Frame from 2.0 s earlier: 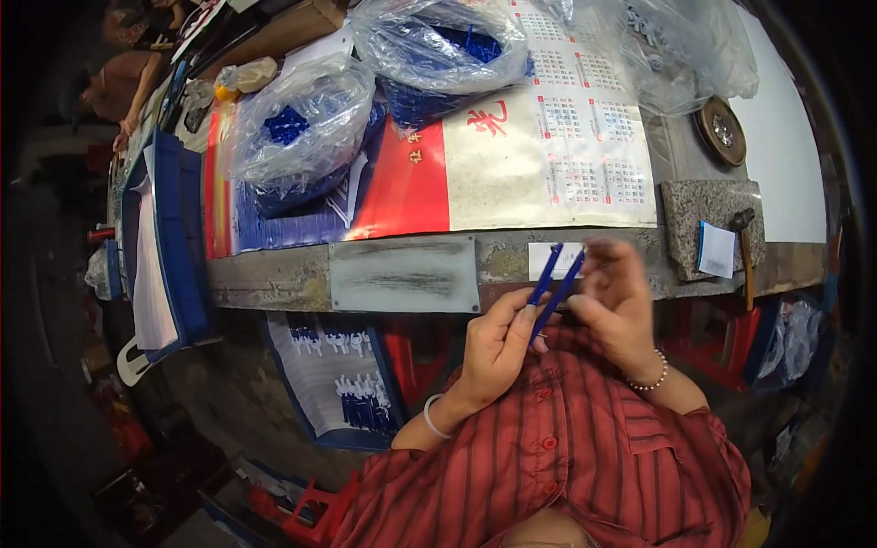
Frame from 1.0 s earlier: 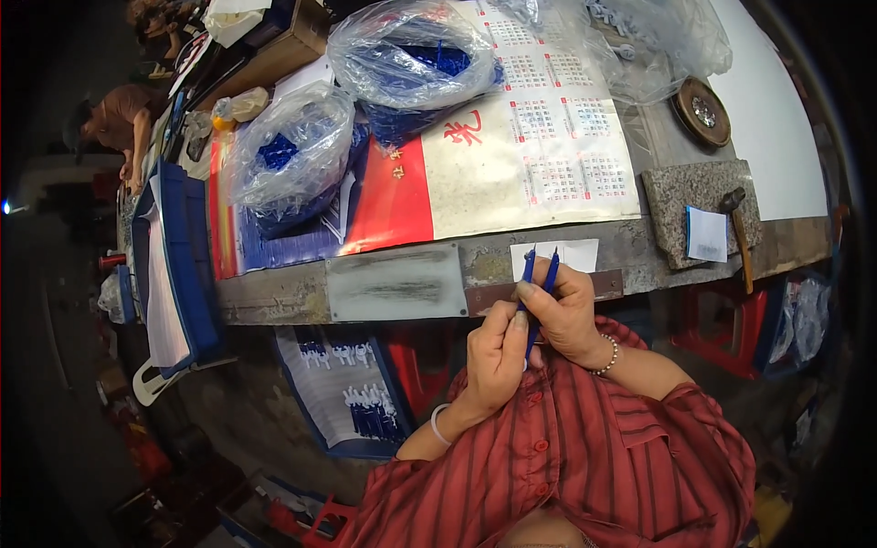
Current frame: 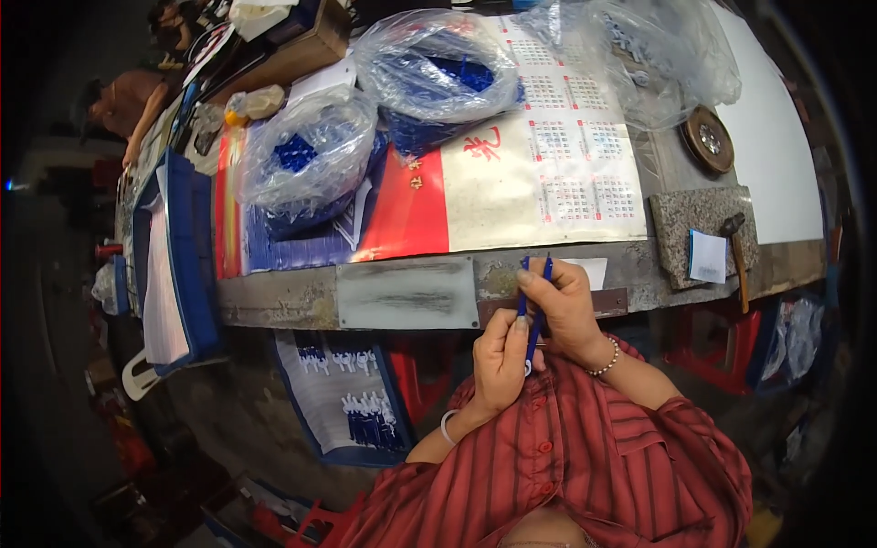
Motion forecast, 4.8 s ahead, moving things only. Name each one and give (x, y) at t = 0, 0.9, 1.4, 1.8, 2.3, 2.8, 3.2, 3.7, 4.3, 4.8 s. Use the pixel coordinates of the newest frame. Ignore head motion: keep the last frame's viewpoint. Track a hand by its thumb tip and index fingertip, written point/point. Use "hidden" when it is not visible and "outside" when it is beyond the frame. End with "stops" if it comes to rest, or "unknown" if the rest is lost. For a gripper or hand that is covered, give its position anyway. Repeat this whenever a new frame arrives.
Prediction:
blue drawing compass with white head: (530, 314) (524, 299) (488, 282) (474, 290) (473, 290) (482, 305) (486, 306) (503, 295) (515, 306) (513, 314)
small blue plastic compass insert: hidden hidden hidden hidden (511, 140) (535, 253) (529, 283) (522, 315) hidden hidden
left hand: (519, 321)/(530, 330) (513, 316)/(525, 324) (473, 296)/(492, 285) (472, 304)/(480, 289) (474, 307)/(479, 290) (476, 321)/(490, 305) (479, 322)/(492, 305) (507, 315)/(508, 294) (528, 329)/(520, 295) (521, 331)/(519, 313)
right hand: (523, 278)/(532, 300) (513, 269)/(518, 289) (527, 103)/(516, 110) (480, 69)/(477, 68) (511, 158)/(509, 143) (530, 270)/(531, 250) (529, 304)/(530, 274) (535, 318)/(534, 311) (535, 304)/(533, 291) (525, 300)/(533, 259)

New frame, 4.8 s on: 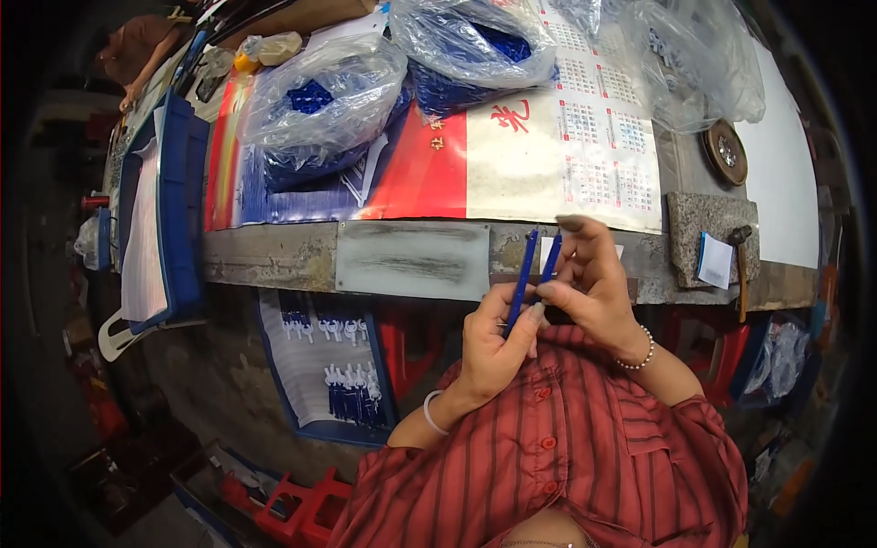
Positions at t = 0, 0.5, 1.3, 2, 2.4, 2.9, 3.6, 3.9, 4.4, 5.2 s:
blue drawing compass with white head: (529, 293) (511, 322) (468, 305) (477, 315) (482, 316) (494, 316) (524, 291) (537, 290) (548, 287) (550, 281)
slim blue plastic compass insert: hidden hidden hidden hidden (321, 73) (332, 57) (589, 219) (596, 240) hidden hidden
left hand: (536, 312)/(534, 293) (498, 316)/(533, 333) (457, 302)/(473, 314) (467, 312)/(485, 321) (473, 313)/(488, 321) (484, 320)/(499, 326) (512, 300)/(523, 298) (528, 304)/(536, 297) (543, 307)/(548, 285) (537, 299)/(544, 284)
right hand: (545, 279)/(557, 237) (523, 287)/(512, 282) (335, 111)/(331, 105) (326, 106)/(326, 98) (319, 83)/(322, 78) (332, 76)/(340, 71) (589, 211)/(584, 219) (590, 245)/(586, 235) (554, 282)/(552, 280) (551, 281)/(593, 226)

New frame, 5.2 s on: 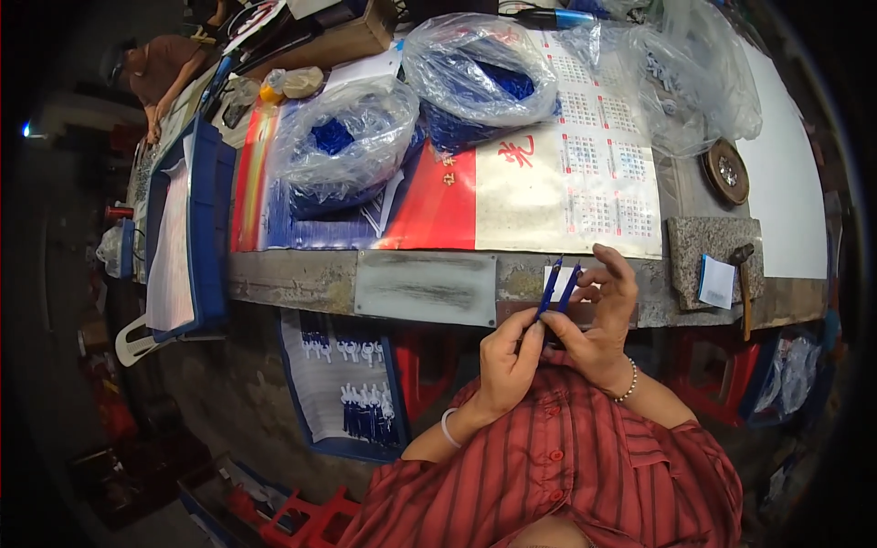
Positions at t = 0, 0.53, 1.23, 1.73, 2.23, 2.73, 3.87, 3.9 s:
blue drawing compass with white head: (550, 310) (557, 321) (553, 325) (550, 324) (555, 329) (533, 327) stops
left hand: (538, 326)/(545, 313) (545, 330)/(554, 328) (543, 335)/(550, 340) (539, 335)/(544, 343) (544, 339)/(550, 344) (524, 328)/(533, 341) (537, 333)/(530, 292) (539, 333)/(530, 293)
right hand: (550, 310)/(587, 259) (557, 293)/(562, 308) (551, 299)/(556, 319) (543, 313)/(547, 318) (552, 294)/(556, 309) (542, 334)/(544, 331) (541, 301)/(546, 295) (542, 301)/(548, 296)

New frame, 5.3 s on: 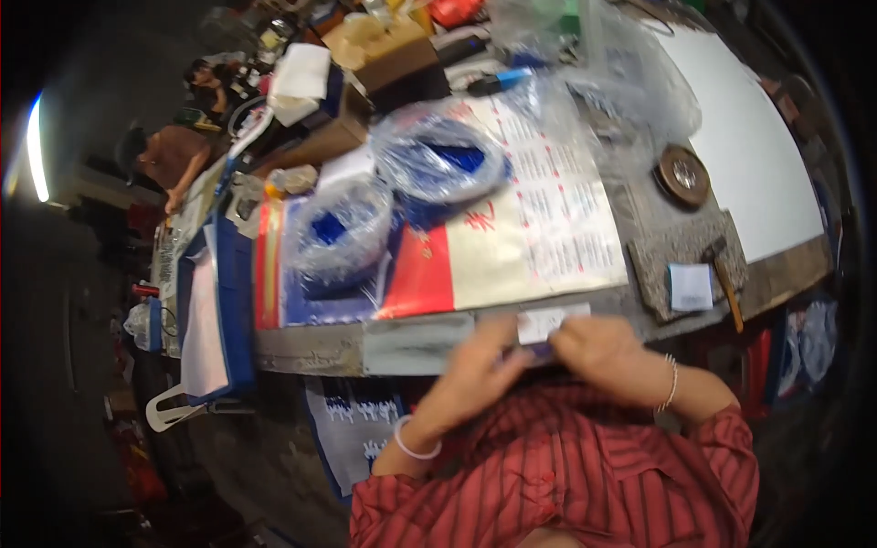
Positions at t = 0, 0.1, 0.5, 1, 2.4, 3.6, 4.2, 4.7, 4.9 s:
blue drawing compass with white head: (537, 351) (550, 307) (552, 275) (552, 283) (542, 342) (543, 344) (545, 341) (545, 330) (546, 322)
left hand: (519, 359)/(518, 328) (491, 325)/(477, 282) (549, 324)/(556, 318) (547, 323)/(549, 319) (546, 332)/(540, 326) (551, 323)/(548, 329) (547, 311)/(543, 338) (552, 317)/(547, 321) (552, 307)/(549, 305)
right hand: (572, 359)/(564, 342) (588, 329)/(585, 313) (564, 309)/(566, 301) (547, 276)/(550, 263) (546, 363)/(543, 360) (548, 359)/(543, 362) (550, 359)/(544, 359) (551, 349)/(546, 348) (550, 341)/(546, 339)

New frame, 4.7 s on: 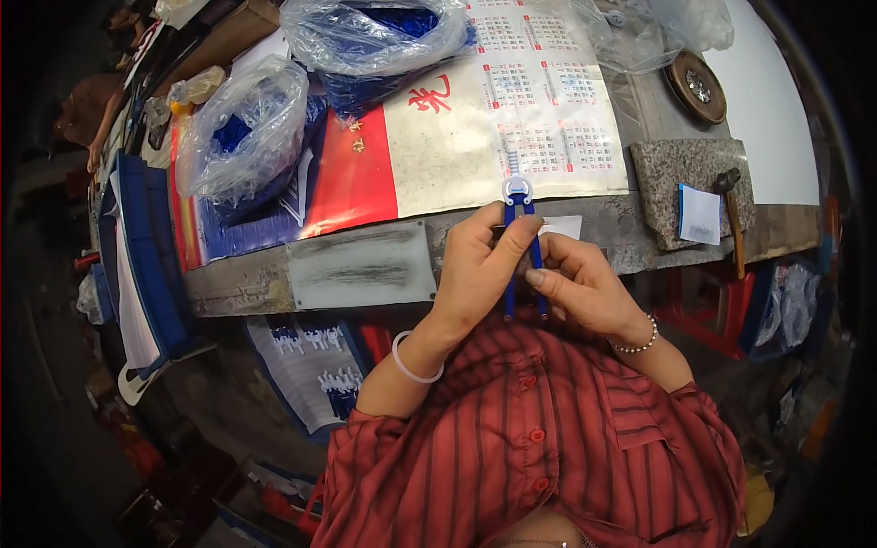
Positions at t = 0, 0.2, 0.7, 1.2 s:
left hand: (534, 231)/(525, 235) (537, 218)/(531, 214) (535, 207)/(529, 227) (550, 221)/(542, 231)

